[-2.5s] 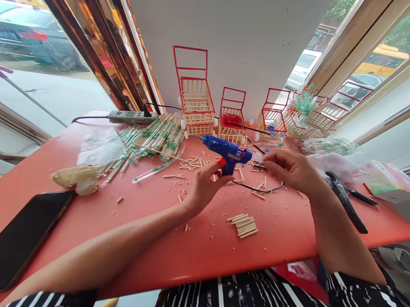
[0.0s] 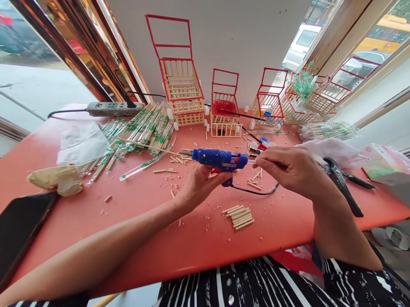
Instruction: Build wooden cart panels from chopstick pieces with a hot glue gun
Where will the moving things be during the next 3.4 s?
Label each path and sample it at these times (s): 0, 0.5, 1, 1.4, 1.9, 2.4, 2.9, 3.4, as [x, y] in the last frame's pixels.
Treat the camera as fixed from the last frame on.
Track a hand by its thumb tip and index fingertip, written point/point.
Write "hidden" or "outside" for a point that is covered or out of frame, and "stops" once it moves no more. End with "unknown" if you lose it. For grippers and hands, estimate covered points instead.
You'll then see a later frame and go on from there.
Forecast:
right hand: [256, 161]/[257, 172] [251, 161]/[254, 168] [252, 162]/[256, 169] [253, 162]/[258, 167] [251, 161]/[259, 170] [251, 163]/[248, 152] [253, 161]/[254, 165] [248, 165]/[252, 161]

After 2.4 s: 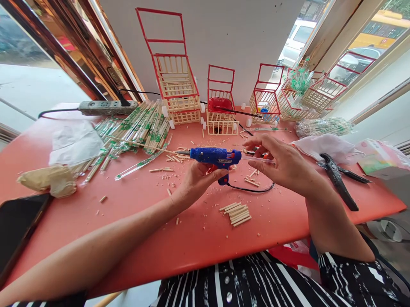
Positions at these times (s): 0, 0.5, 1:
right hand: [247, 160]/[244, 149] [249, 158]/[250, 161] [244, 162]/[248, 157]

